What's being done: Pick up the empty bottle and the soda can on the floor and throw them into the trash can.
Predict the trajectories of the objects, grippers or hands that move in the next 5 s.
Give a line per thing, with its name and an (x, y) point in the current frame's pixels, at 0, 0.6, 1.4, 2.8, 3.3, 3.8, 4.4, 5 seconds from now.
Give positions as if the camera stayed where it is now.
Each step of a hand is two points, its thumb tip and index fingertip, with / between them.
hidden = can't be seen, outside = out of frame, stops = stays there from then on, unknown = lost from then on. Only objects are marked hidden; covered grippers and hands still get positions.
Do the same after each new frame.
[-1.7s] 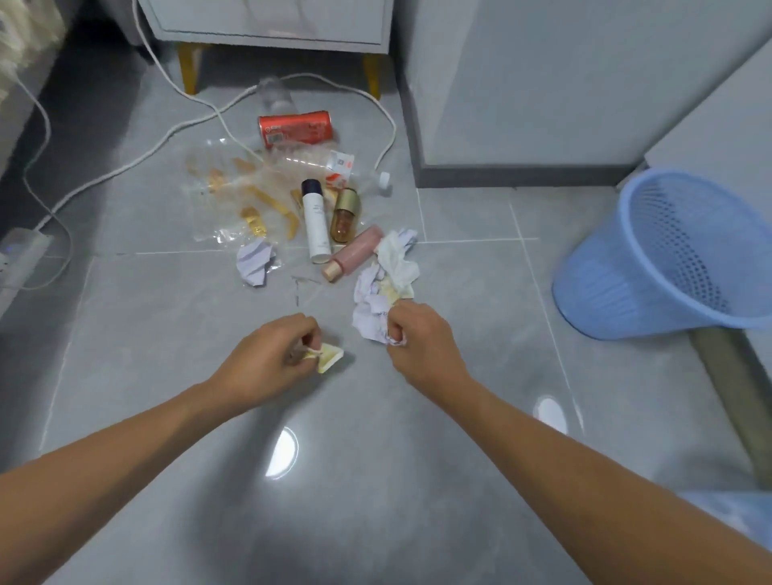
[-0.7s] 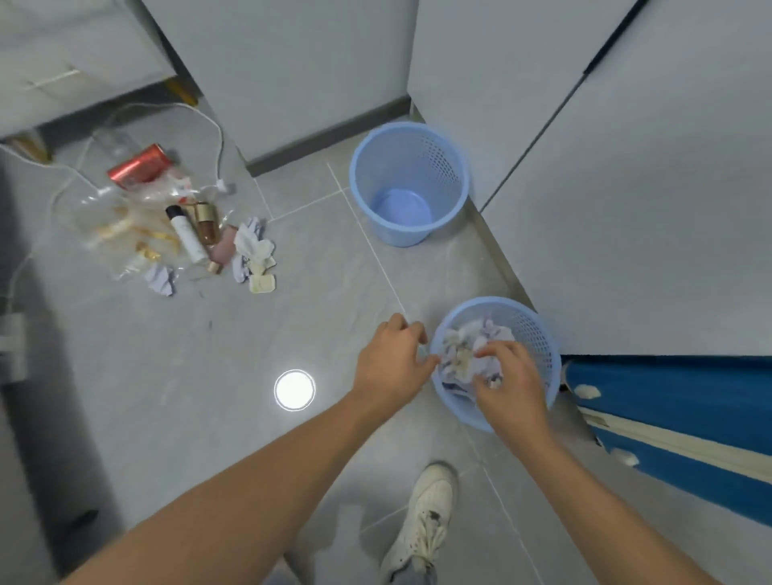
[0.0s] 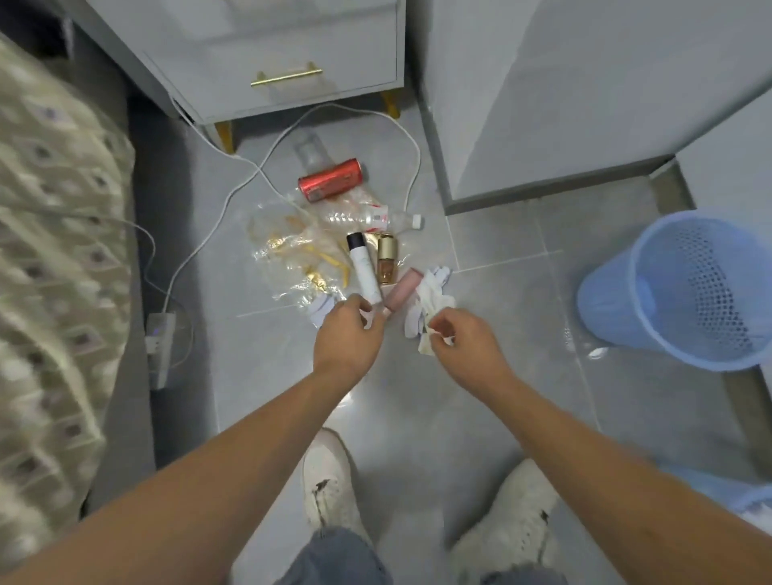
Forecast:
white spray bottle with dark cap: (363, 268) (364, 250) (516, 235) (647, 312) stops
pink cosmetic bottle: (402, 291) (386, 312) (594, 257) (681, 317) stops
amber bottle with gold cap: (387, 258) (387, 258) (387, 258) (387, 258) (384, 256) (392, 256) (688, 284) (674, 320)
clear water bottle with white cap: (365, 218) (365, 218) (365, 218) (365, 218) (365, 218) (395, 214) (652, 225) (691, 280)
left hand: (380, 312)/(369, 310) (382, 259)/(354, 256) (550, 249)/(539, 224) (556, 265)/(553, 247) (355, 243)/(350, 223) (394, 231)/(393, 200) (687, 251)/(691, 197) (703, 294)/(722, 262)
right hand: (435, 339)/(430, 333) (397, 315)/(389, 301) (570, 260)/(596, 238) (586, 282)/(584, 259) (383, 266)/(395, 256) (378, 255)/(394, 246) (687, 278)/(720, 270) (702, 319)/(706, 317)

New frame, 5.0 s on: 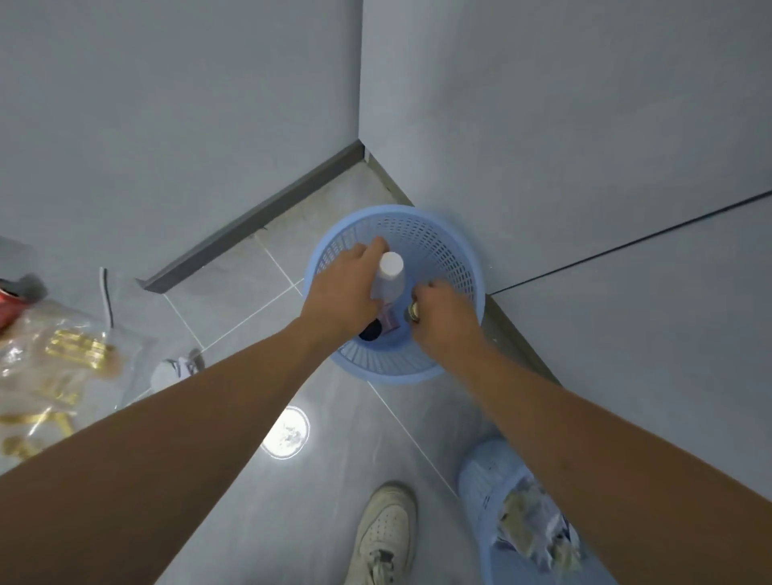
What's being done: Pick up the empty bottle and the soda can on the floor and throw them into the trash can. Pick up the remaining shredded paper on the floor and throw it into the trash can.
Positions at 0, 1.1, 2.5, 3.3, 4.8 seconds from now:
clear water bottle with white cap: (388, 280) (340, 303) stops
red soda can: (8, 305) (8, 305) outside (429, 307) (425, 306)
clear plastic cup: outside outside outside (343, 261) hidden
left hand: (388, 300)/(385, 262) outside outside (345, 288)/(317, 226) (101, 505)/(101, 479)
right hand: (417, 313)/(420, 309) outside outside (411, 311)/(439, 310) (173, 455)/(175, 430)

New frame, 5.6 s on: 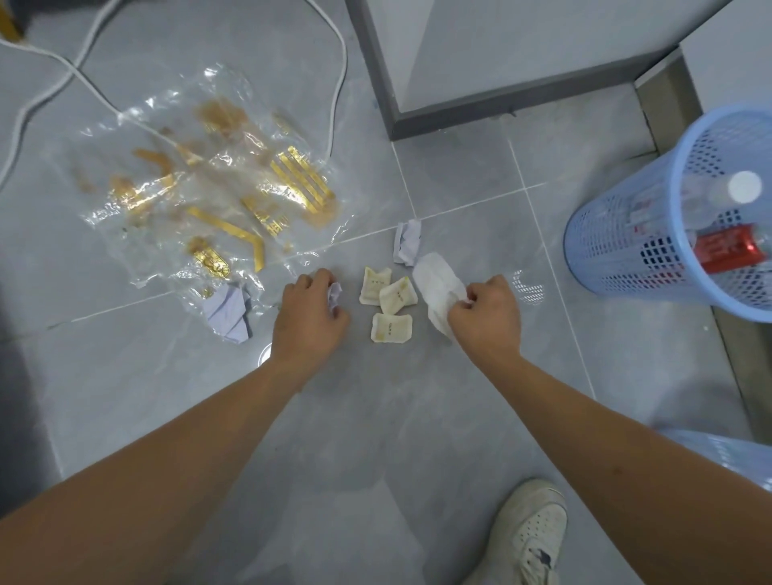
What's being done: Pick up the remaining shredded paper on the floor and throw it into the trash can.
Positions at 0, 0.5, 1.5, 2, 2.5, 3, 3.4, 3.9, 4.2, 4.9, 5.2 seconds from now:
white tissue: (439, 289) (432, 316) outside outside stops
small crumpled white paper: (333, 294) (370, 252) outside outside hidden hidden hidden hidden hidden hidden hidden
cream paper scrap: (391, 328) (391, 328) (391, 328) (394, 331) (397, 334) (514, 386) outside hidden hidden hidden hidden
cream paper scrap: (398, 296) (398, 296) (398, 296) (398, 296) (393, 303) (551, 367) outside hidden hidden hidden hidden
cream paper scrap: (374, 285) (374, 285) (374, 285) (374, 285) (374, 285) (374, 285) (374, 285) (374, 285) (374, 285) (525, 387) outside
folded white paper wad: (408, 241) (408, 241) (408, 241) (408, 241) (408, 241) (408, 241) (408, 241) (408, 241) (408, 241) (570, 369) outside
left hand: (335, 308)/(333, 292) (366, 252)/(378, 239) outside (494, 365)/(491, 342) (397, 349)/(390, 323) (513, 396)/(505, 388) outside (622, 413)/(606, 391) (400, 335)/(378, 293) (534, 399)/(533, 388) outside
right hand: (471, 310)/(467, 314) (453, 289)/(444, 273) outside (586, 385)/(575, 364) (406, 318)/(397, 297) (570, 387)/(572, 384) outside (690, 423)/(690, 393) (435, 299)/(432, 257) (563, 382)/(580, 350) outside

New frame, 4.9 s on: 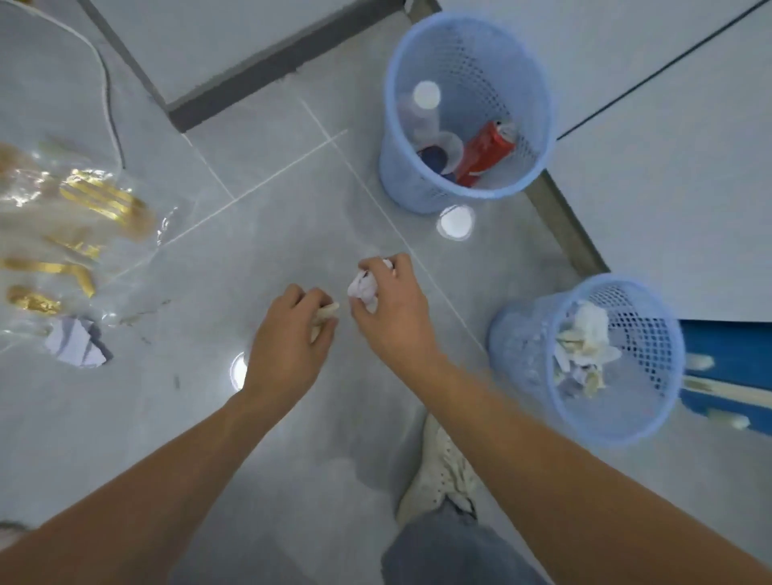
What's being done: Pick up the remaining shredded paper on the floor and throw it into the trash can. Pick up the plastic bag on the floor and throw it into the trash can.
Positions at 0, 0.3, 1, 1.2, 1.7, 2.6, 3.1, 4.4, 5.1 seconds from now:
cream paper scrap: (326, 314) (568, 321) hidden hidden hidden hidden hidden hidden hidden
folded white paper wad: (365, 286) (608, 330) hidden hidden hidden hidden hidden hidden hidden
crumpled lavender-white paper: (75, 343) (75, 343) (75, 343) (75, 343) (83, 343) (206, 341) (630, 326) hidden hidden
clear plastic bag with yellow print: (66, 247) (66, 247) (66, 247) (66, 247) (66, 247) (66, 247) (66, 247) (80, 257) (116, 281)
left hand: (332, 320)/(329, 312) (572, 332)/(571, 324) (218, 372)/(212, 336) (11, 435)/(6, 403) (36, 385)/(6, 361) (54, 371)/(25, 350) (387, 301)/(388, 279) outside outside
right hand: (354, 299)/(361, 268) (593, 338)/(618, 307) (311, 337)/(303, 307) (103, 369)/(91, 347) (60, 368)/(18, 338) (184, 340)/(201, 343) (655, 342)/(683, 341) (78, 206)/(87, 163) (169, 277)/(194, 254)

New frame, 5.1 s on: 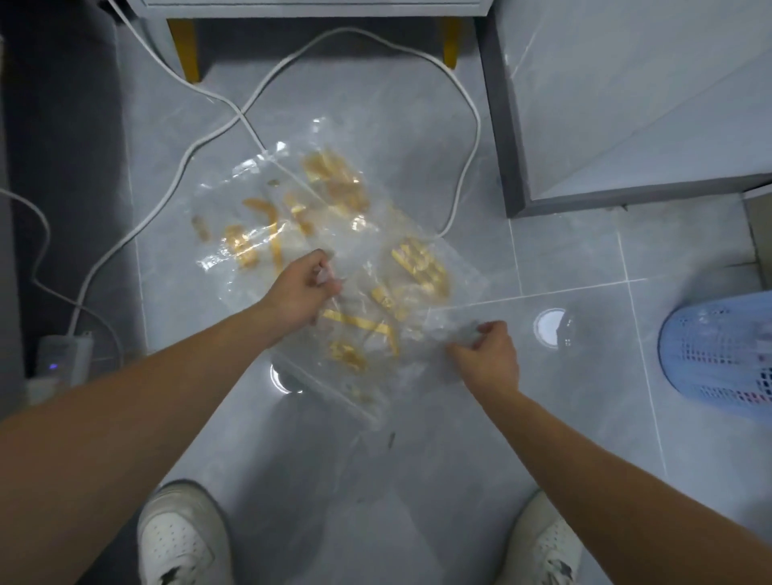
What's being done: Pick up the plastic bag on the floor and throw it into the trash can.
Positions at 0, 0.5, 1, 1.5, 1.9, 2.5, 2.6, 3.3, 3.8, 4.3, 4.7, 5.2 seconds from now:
clear plastic bag with yellow print: (380, 311) (375, 290) (399, 273) hidden hidden hidden hidden outside outside outside outside outside
left hand: (337, 285)/(329, 285) (309, 287)/(306, 281) unknown
right hand: (450, 346)/(476, 333) (445, 315)/(453, 321) outside unknown

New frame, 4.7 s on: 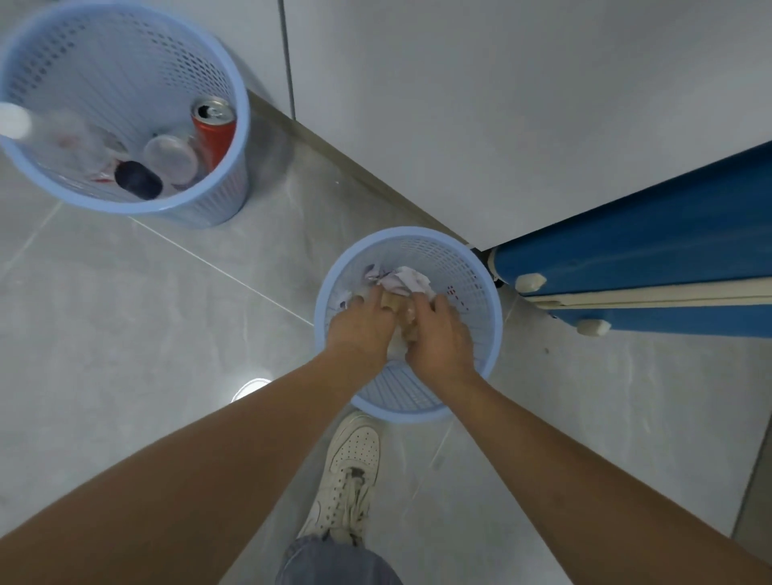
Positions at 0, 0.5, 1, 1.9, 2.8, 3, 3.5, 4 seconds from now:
clear plastic bag with yellow print: (401, 326) (443, 279) stops
left hand: (376, 343)/(379, 309) (237, 376)/(254, 319) outside outside unknown
right hand: (415, 339)/(415, 304) (283, 336)/(269, 301) outside outside unknown

